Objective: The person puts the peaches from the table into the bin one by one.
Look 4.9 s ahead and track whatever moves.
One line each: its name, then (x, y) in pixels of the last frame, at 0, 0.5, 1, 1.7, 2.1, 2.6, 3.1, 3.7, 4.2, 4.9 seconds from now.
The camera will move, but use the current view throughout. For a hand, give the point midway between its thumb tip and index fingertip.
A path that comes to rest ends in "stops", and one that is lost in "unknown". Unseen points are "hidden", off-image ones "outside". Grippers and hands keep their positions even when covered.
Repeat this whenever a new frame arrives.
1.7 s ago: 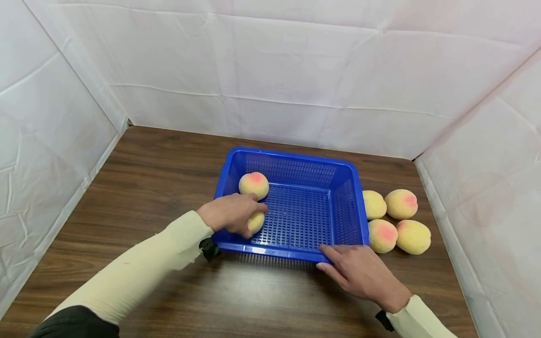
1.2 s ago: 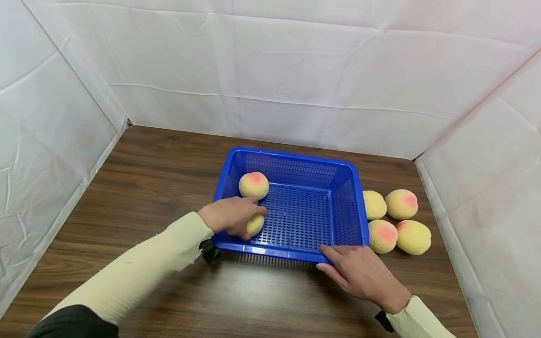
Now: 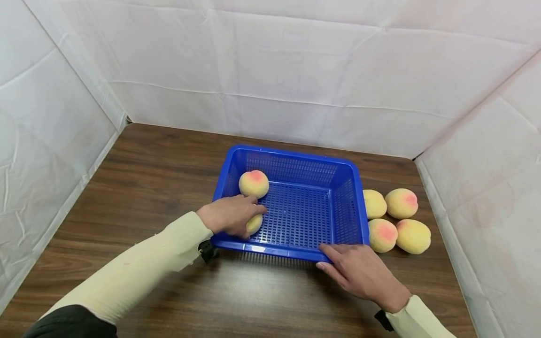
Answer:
left hand: (260, 223) (261, 222) (266, 213) (276, 195) unknown

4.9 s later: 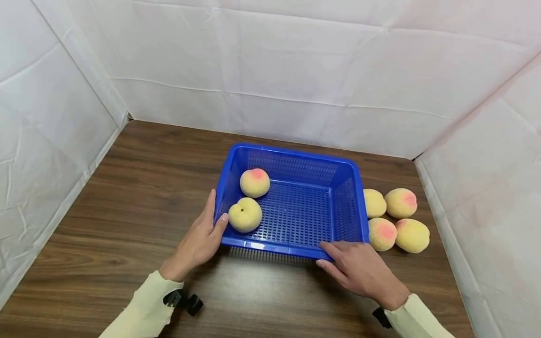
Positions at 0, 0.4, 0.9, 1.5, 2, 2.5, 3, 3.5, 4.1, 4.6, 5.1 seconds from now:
yellow peach with pink blush: (413, 236) (413, 236) (413, 236) (413, 236) (413, 236) (409, 233) (407, 232) (407, 232) (411, 230) (418, 227) (418, 221)
right hand: (319, 252) (319, 250) (347, 232) (405, 210) (406, 226) (401, 230) (396, 227) (396, 227) (404, 227) (411, 222) (412, 217)

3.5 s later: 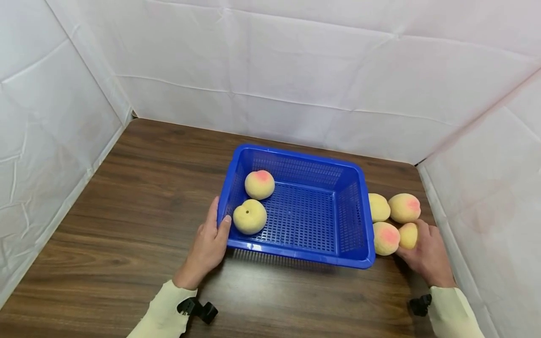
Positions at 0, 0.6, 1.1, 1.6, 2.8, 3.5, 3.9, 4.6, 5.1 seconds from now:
yellow peach with pink blush: (412, 237) (416, 236) (424, 232) (424, 226) (406, 202) (388, 187) (377, 182) (353, 171) (332, 169)
right hand: (399, 232) (408, 232) (415, 227) (416, 223) (396, 202) (379, 189) (369, 183) (348, 173) (327, 171)

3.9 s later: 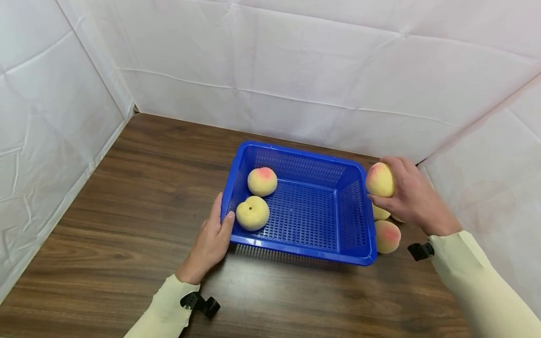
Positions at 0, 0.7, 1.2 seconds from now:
yellow peach with pink blush: (382, 180) (358, 170) (336, 166)
right hand: (372, 182) (351, 171) (330, 169)

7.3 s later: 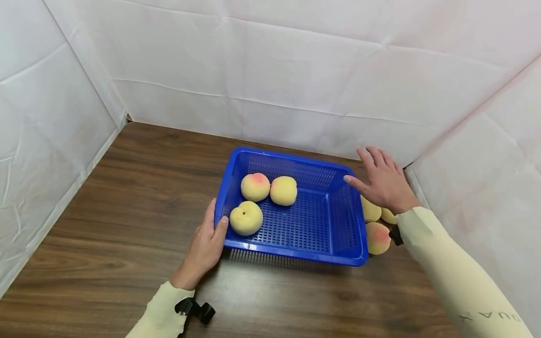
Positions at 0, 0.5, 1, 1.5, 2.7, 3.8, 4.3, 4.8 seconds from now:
yellow peach: (369, 208) (369, 208) (369, 208) (365, 207) (366, 201) (374, 194) (373, 188) (371, 180)
right hand: (351, 164) (368, 180) (360, 201) (357, 204) (357, 200) (370, 193) (368, 189) (367, 185)

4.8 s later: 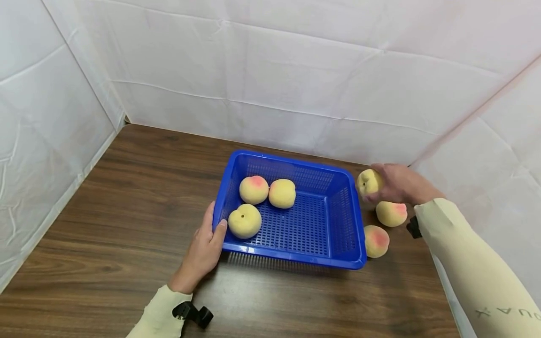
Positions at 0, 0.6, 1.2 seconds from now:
yellow peach: (369, 183) (361, 179) (352, 176)
right hand: (365, 188) (357, 184) (348, 183)

